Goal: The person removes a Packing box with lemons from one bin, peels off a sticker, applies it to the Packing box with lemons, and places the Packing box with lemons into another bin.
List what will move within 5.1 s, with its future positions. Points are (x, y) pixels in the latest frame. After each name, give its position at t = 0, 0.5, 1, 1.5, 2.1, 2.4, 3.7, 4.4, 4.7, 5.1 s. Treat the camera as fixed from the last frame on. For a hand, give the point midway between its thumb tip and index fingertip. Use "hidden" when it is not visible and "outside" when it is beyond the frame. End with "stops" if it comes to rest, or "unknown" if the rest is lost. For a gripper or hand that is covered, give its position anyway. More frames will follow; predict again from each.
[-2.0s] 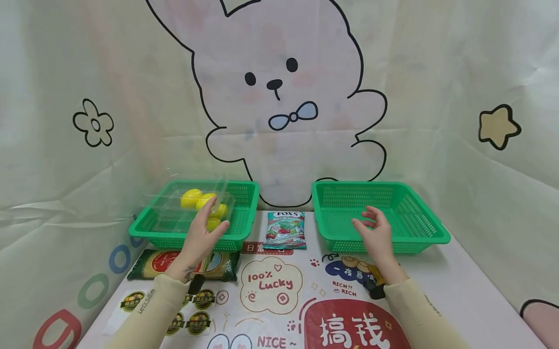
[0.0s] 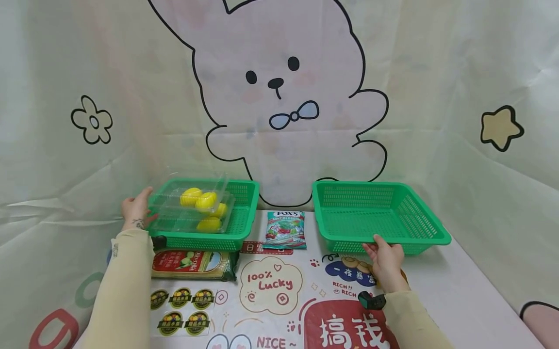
clear plastic box with two lemons: (189, 191) (189, 191) (190, 191) (198, 187) (225, 204) (254, 228) (292, 262) (293, 282) (294, 290) (294, 292)
left hand: (140, 193) (142, 195) (148, 198) (158, 195) (190, 215) (213, 239) (251, 275) (255, 290) (254, 299) (254, 303)
right hand: (385, 235) (386, 235) (386, 235) (386, 235) (386, 235) (386, 235) (348, 257) (343, 281) (342, 287) (340, 289)

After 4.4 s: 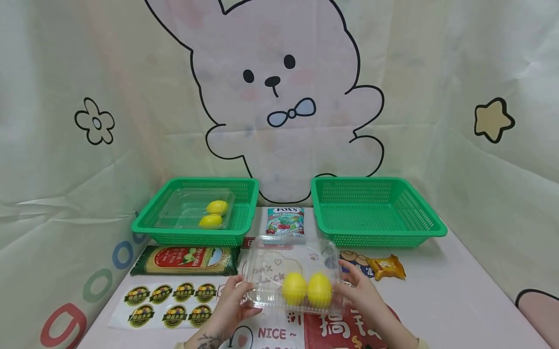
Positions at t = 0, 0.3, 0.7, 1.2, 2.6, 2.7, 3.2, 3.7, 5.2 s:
white sheet of stickers: (165, 304) (165, 304) (165, 304) (165, 304) (165, 304) (165, 304) hidden hidden (246, 301)
black and gold sticker: (141, 315) (141, 315) (141, 315) (141, 315) (141, 315) (141, 315) (141, 315) hidden (272, 317)
left hand: (255, 283) (255, 291) (255, 296) (257, 281) (199, 275) (176, 282) unknown
right hand: (340, 273) (339, 279) (338, 281) (338, 273) (350, 268) (351, 271) (359, 274) (360, 277) (279, 321)

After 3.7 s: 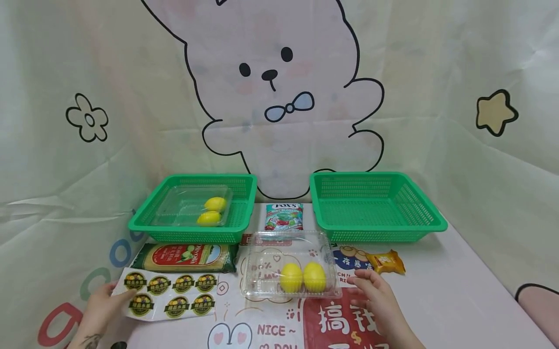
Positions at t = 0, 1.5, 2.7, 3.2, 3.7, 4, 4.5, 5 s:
white sheet of stickers: hidden (242, 303) (178, 294) stops
black and gold sticker: hidden (269, 318) (292, 307) (290, 298) (282, 283) (277, 271) (287, 254) (286, 250)
right hand: (359, 274) (278, 320) (295, 306) (294, 298) (294, 283) (295, 273) (300, 258) (300, 256)

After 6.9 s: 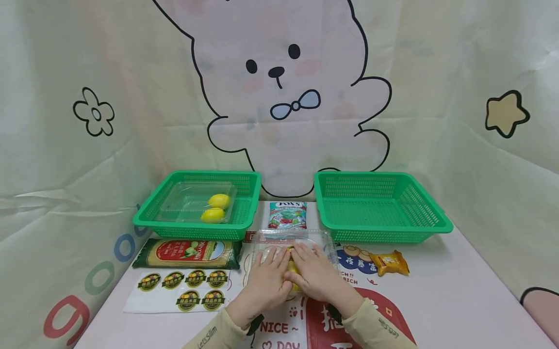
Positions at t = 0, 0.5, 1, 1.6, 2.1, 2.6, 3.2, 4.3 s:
left hand: (293, 266) (288, 266) (259, 261) (257, 273) (251, 279) (243, 270) (251, 270) (255, 271)
right hand: (290, 263) (300, 266) (327, 256) (339, 263) (337, 269) (332, 271) (327, 269) (338, 265)

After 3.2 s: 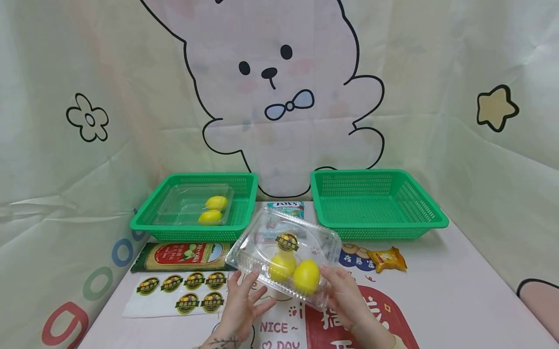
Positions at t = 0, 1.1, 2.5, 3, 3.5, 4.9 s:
clear plastic box with two lemons: (284, 257) (280, 267) (307, 240) (335, 199) (350, 189) (347, 198)
black and gold sticker: (286, 242) (280, 251) (306, 226) (333, 187) (350, 175) (349, 190)
left hand: (249, 270) (253, 272) (277, 235) (297, 218) (319, 214) (318, 212)
right hand: (325, 267) (335, 263) (349, 243) (370, 209) (384, 191) (379, 205)

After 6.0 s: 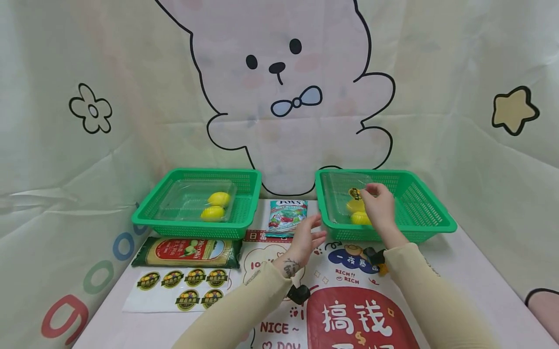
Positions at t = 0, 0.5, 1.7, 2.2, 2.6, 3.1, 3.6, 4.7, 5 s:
clear plastic box with two lemons: (197, 201) (197, 201) (197, 201) (197, 201) (197, 201) (200, 200) (203, 201) (208, 192) (212, 188)
left hand: (322, 216) (298, 238) (175, 187) (172, 195) (173, 197) (179, 210) (177, 207) (169, 195) (173, 190)
right hand: (368, 189) (338, 228) (351, 228) stops

